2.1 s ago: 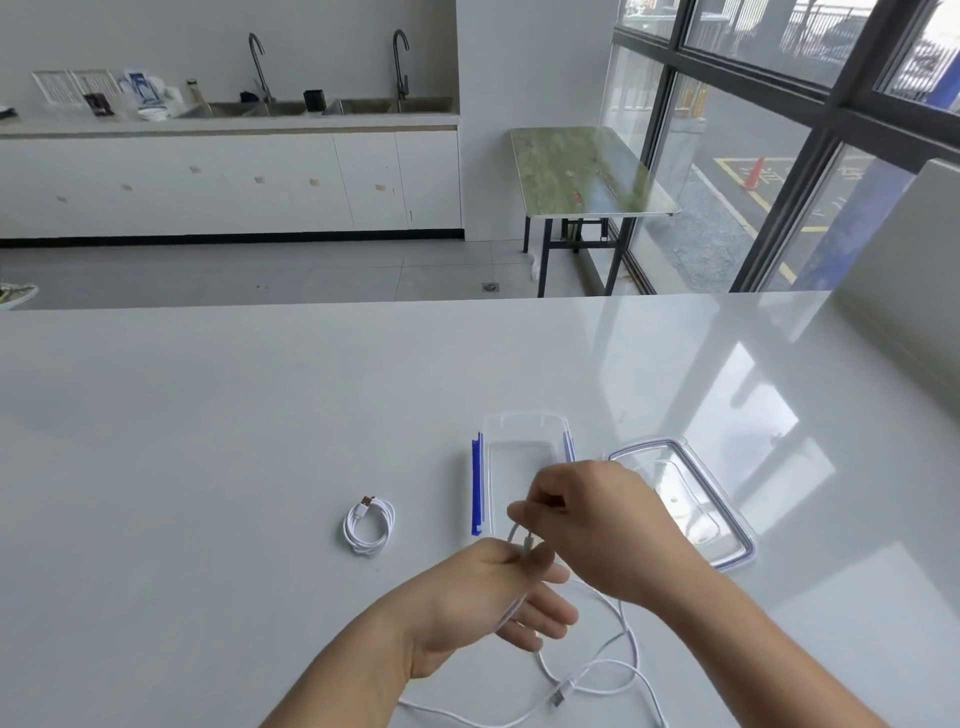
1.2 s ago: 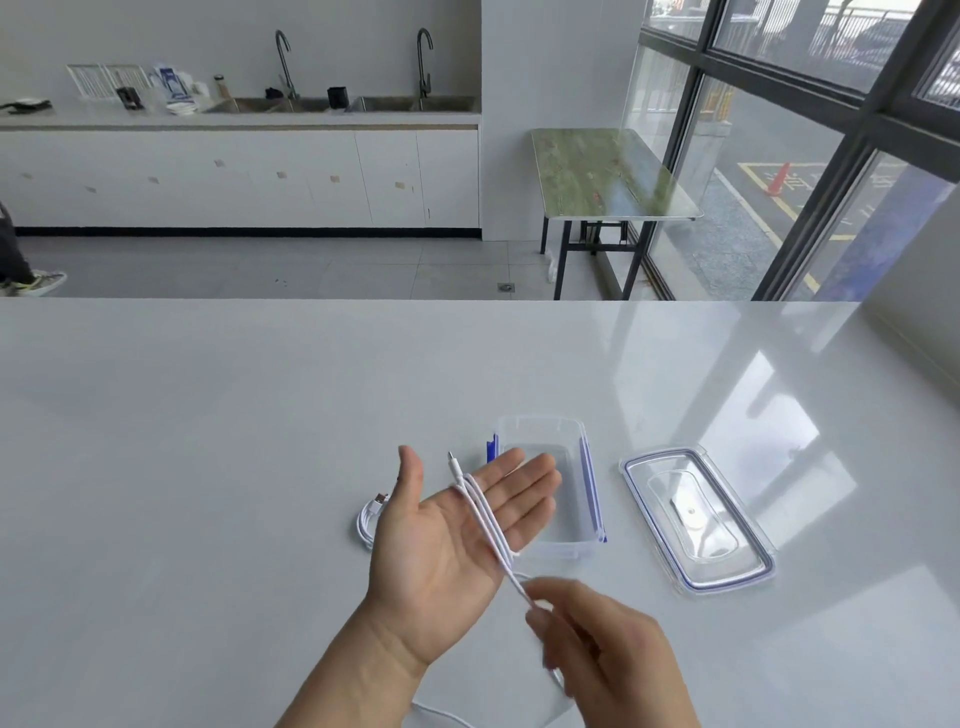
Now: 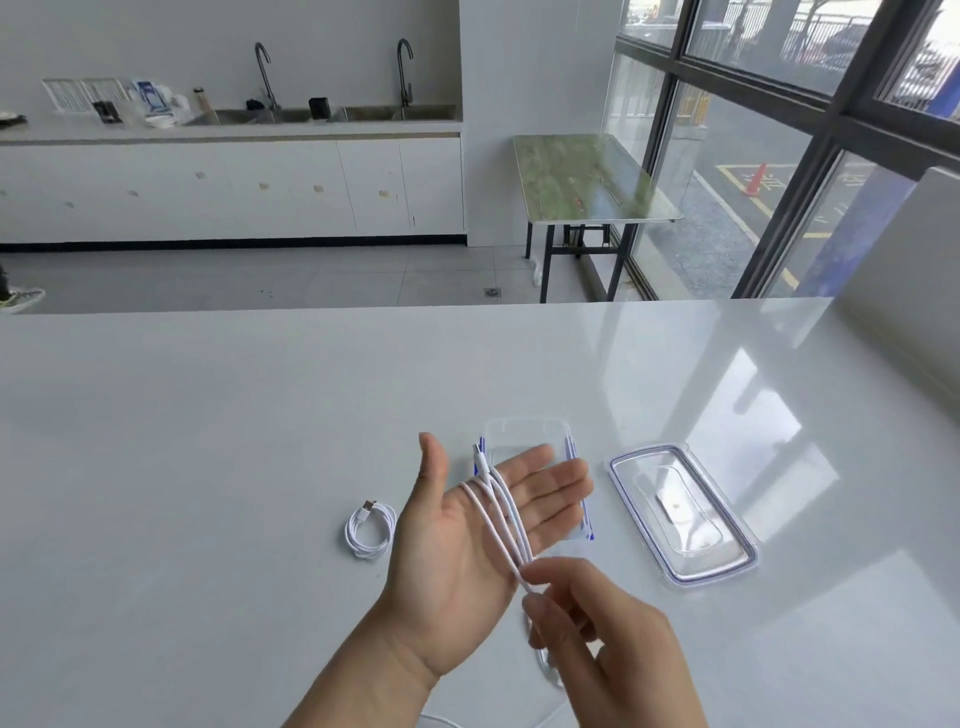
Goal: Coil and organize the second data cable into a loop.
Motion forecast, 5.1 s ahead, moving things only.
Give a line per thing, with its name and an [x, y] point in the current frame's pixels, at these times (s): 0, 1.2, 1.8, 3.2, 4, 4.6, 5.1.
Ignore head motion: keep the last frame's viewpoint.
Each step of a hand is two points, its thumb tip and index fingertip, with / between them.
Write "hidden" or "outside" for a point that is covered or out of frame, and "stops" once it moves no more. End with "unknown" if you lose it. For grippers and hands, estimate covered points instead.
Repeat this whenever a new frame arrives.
white USB data cable: [502, 522] [516, 556] [549, 555] [559, 514] [551, 497] [593, 533] [599, 543]
left hand: [437, 431]/[560, 458] [561, 564]/[571, 570] [581, 606]/[612, 621] [529, 503]/[553, 495] [517, 492]/[530, 484] [575, 517]/[604, 510] [559, 523]/[602, 513]
right hand: [529, 614]/[520, 581] [565, 516]/[562, 520] [585, 515]/[585, 508] [594, 490]/[597, 490] [656, 513]/[646, 518] [606, 521]/[628, 516] [621, 493]/[597, 484]

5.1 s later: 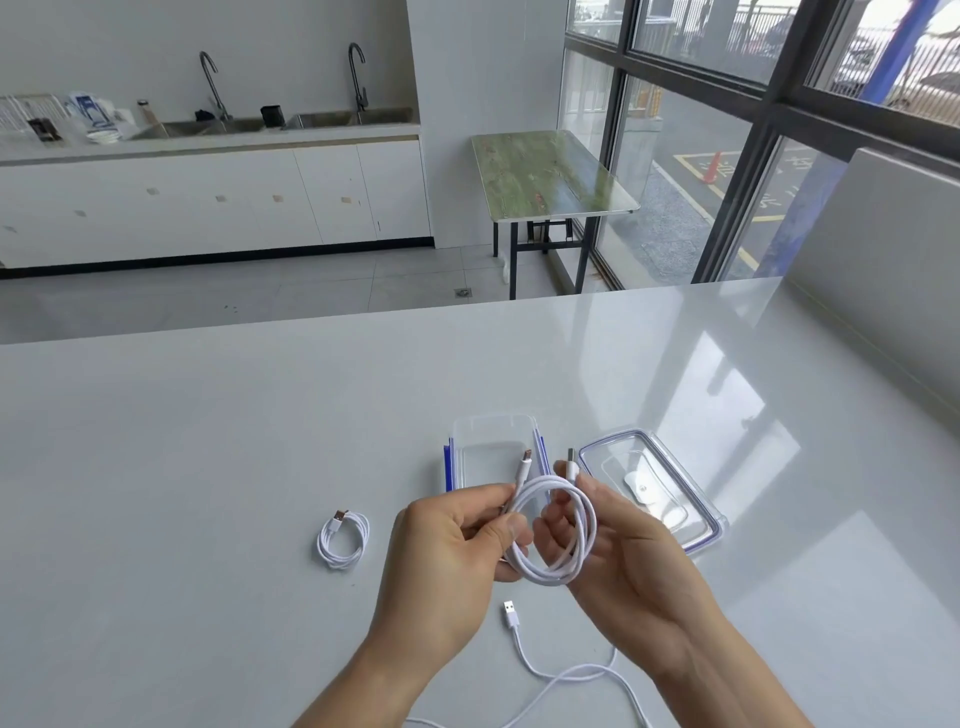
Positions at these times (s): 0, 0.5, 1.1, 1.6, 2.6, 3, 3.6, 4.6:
white USB data cable: [550, 530] [519, 507] [542, 528] [538, 530] [524, 529] [530, 541] [511, 527] [506, 559]
left hand: [513, 514]/[547, 500] [479, 502]/[505, 500] [512, 521]/[543, 513] [503, 523]/[525, 512] [493, 526]/[504, 513] [501, 527]/[509, 513] [481, 525]/[490, 515] [481, 550]/[499, 537]
right hand: [570, 479]/[548, 473] [634, 479]/[632, 468] [544, 512]/[564, 470] [570, 481]/[574, 462] [565, 484]/[566, 464] [525, 516]/[533, 458] [554, 492]/[520, 511] [529, 500]/[512, 505]

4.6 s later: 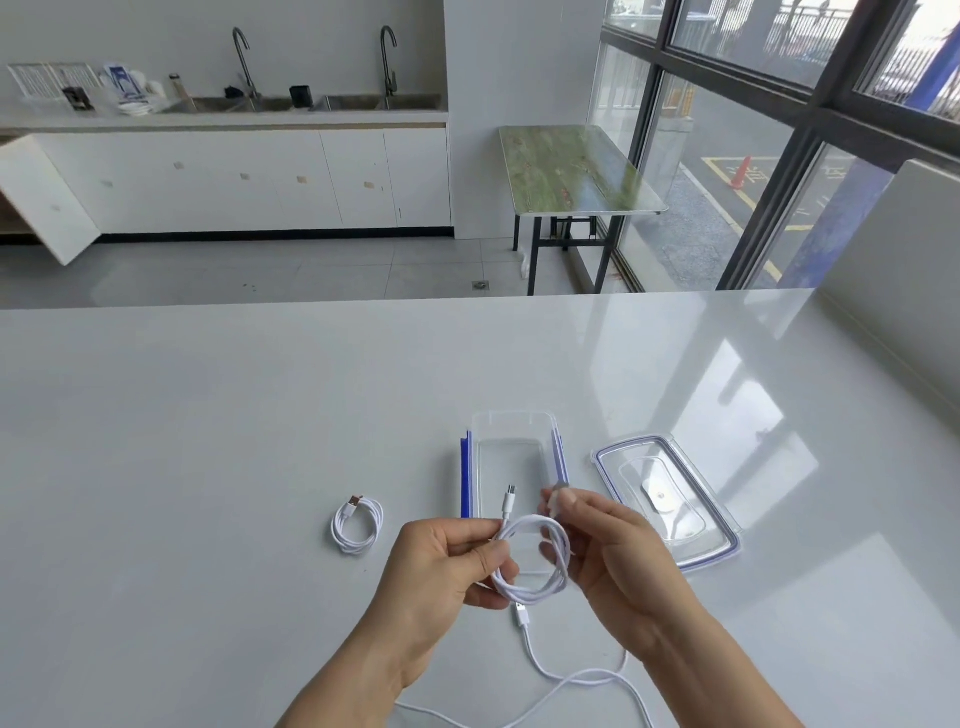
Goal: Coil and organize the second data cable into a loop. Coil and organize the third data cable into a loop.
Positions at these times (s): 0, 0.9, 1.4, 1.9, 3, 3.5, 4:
white USB data cable: [530, 558] [522, 577] [521, 580] [477, 562] [304, 591] stops
white USB data cable: [552, 668] [552, 668] [552, 668] [552, 668] [552, 668] [552, 668] [512, 645]
left hand: [504, 547]/[524, 536] [500, 550]/[517, 545] [506, 556]/[525, 546] [453, 553]/[466, 542] [278, 611]/[295, 597] [281, 594]/[284, 570] [395, 603]/[413, 577]
right hand: [556, 501]/[537, 504] [540, 541]/[530, 505] [522, 554]/[529, 490] [501, 553]/[492, 547] [331, 580]/[330, 585] [339, 570]/[341, 565] [495, 594]/[483, 588]

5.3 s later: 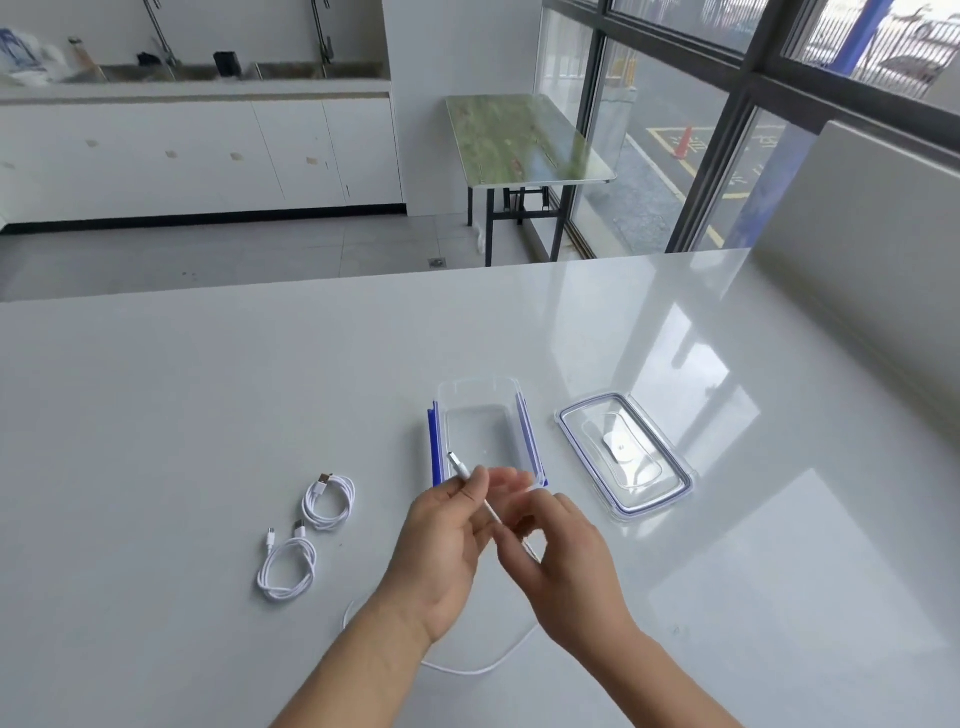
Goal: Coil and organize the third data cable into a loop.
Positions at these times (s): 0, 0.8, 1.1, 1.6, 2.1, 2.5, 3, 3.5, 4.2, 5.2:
white USB data cable: [502, 600] [504, 592] [472, 577] [473, 499] [502, 553] [466, 504] [461, 484] [483, 533] [449, 471] [476, 506]
left hand: [482, 469]/[510, 477] [515, 545]/[514, 571] [499, 486]/[522, 503] [393, 390]/[467, 410] [483, 445]/[548, 568] [378, 421]/[490, 467] [350, 368]/[492, 397] [457, 430]/[534, 516] [340, 360]/[485, 384] [428, 411]/[534, 471]
right hand: [494, 530]/[502, 524] [501, 468]/[497, 467] [500, 475]/[505, 477] [496, 541]/[499, 553] [480, 472]/[514, 478] [458, 484]/[457, 479] [494, 549]/[507, 560] [489, 443]/[494, 454] [476, 561]/[480, 574] [492, 447]/[495, 460]

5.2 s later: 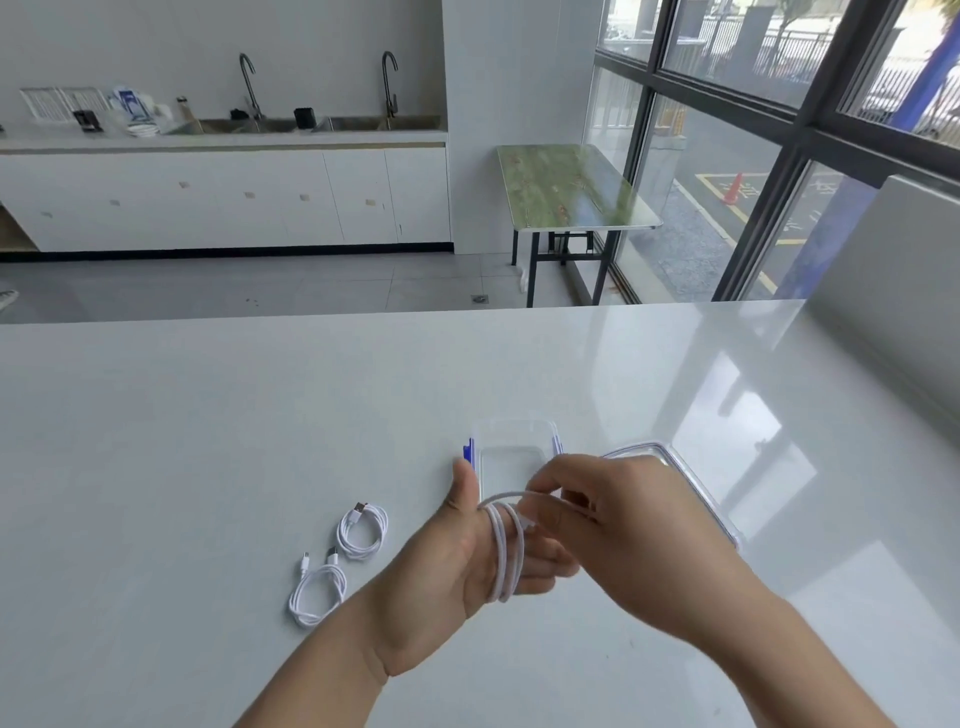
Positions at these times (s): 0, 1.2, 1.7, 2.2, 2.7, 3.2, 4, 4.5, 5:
white USB data cable: [506, 549] [498, 508] [494, 536] [528, 515] [512, 486] [523, 495] [523, 479] [546, 519] [552, 541]
left hand: [467, 453]/[567, 521] [487, 442]/[528, 466] [533, 551]/[532, 530] [554, 552]/[565, 542] [520, 522]/[532, 513] [502, 482]/[509, 480] [495, 475]/[505, 473] [518, 507]/[528, 503] [531, 517]/[539, 515]
right hand: [527, 495]/[529, 508] [534, 566]/[535, 564] [529, 523]/[525, 565] [548, 521]/[557, 544] [533, 492]/[535, 518] [557, 493]/[550, 510] [626, 503]/[626, 481] [595, 492]/[588, 463] [586, 506]/[575, 481]

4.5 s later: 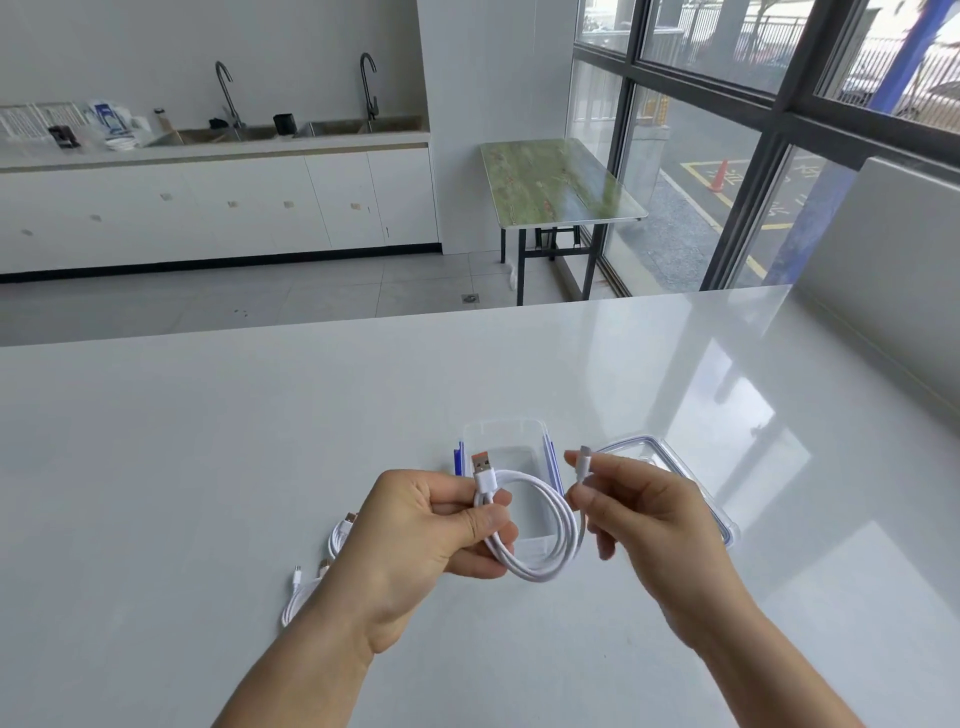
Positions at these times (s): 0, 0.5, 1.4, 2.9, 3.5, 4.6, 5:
white USB data cable: [530, 524] [536, 546] [552, 540] [561, 569] [544, 579] [503, 574] [507, 553]
left hand: [500, 513]/[510, 509] [514, 523]/[522, 520] [533, 534]/[550, 521] [538, 544]/[555, 536] [526, 553]/[541, 554] [492, 549]/[506, 535] [490, 547]/[497, 518]
right hand: [579, 493]/[570, 465] [569, 509]/[558, 483] [595, 474]/[603, 469] [571, 553]/[563, 570] [541, 554]/[541, 524] [530, 576]/[524, 579] [534, 555]/[530, 559]

